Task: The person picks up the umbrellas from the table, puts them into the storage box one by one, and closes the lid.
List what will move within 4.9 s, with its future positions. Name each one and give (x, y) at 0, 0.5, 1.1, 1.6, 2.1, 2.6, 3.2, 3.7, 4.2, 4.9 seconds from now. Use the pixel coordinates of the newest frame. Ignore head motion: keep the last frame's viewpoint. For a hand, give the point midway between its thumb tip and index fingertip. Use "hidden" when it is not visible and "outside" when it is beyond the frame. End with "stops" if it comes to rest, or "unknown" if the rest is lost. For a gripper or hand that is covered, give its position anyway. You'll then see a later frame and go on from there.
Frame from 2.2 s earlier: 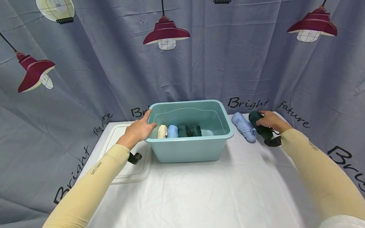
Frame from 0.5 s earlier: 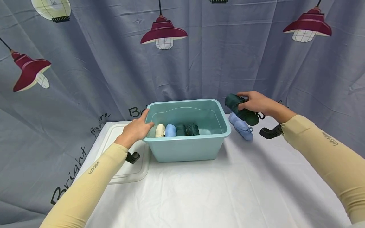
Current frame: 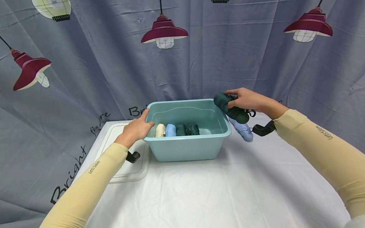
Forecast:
dark green folded umbrella: (231, 108) (220, 111) (212, 116) (208, 118) (206, 120) (205, 124) (205, 127) stops
right hand: (230, 99) (219, 103) (209, 111) (208, 117) (207, 118) (206, 122) (205, 126) (205, 129) (203, 125) (204, 112)

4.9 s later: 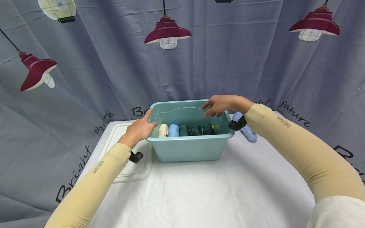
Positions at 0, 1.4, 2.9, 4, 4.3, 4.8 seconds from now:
right hand: (207, 112) (242, 101) (244, 115) (245, 118) stops

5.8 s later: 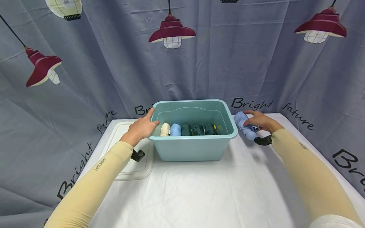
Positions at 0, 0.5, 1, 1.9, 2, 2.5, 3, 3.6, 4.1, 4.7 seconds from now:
light blue folded umbrella: (245, 126) (243, 118) (241, 108) (223, 108) (220, 110) (209, 117) (203, 120) (198, 124) (195, 127) (194, 128)
right hand: (249, 118) (247, 110) (244, 99) (223, 100) (220, 102) (209, 111) (203, 116) (198, 122) (196, 126) (196, 128)

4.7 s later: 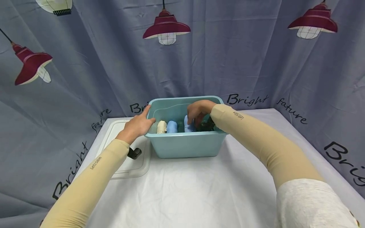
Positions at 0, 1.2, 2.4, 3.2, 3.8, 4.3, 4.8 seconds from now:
left hand: (156, 111) (156, 111) (156, 111) (154, 109) (136, 116) (135, 127) (134, 134)
right hand: (192, 124) (203, 110) (223, 105) stops

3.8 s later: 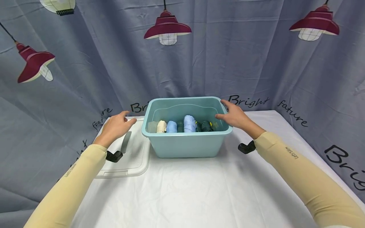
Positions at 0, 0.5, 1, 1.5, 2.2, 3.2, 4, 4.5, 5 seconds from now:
white box lid with gray handle: (124, 144) (124, 144) (124, 144) (125, 144) (125, 145) (117, 129) (117, 113) (129, 109) (147, 108)
left hand: (136, 115) (135, 126) (134, 134) (131, 139) (129, 139) (121, 120) (122, 105) (134, 98) (152, 98)

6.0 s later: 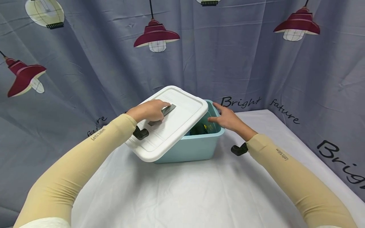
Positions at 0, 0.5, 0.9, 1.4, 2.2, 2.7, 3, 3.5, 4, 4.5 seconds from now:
white box lid with gray handle: (164, 119) (167, 121) (172, 119) (175, 119) (176, 117) (175, 118) (175, 117) (177, 116) stops
left hand: (170, 111) (173, 112) (177, 111) (180, 113) (180, 113) (158, 122) (151, 126) (151, 121) (150, 118) (149, 117)
right hand: (216, 110) (217, 107) (221, 103) (211, 108) (212, 110) (213, 109) (214, 109) (215, 112) (216, 117) (215, 120)

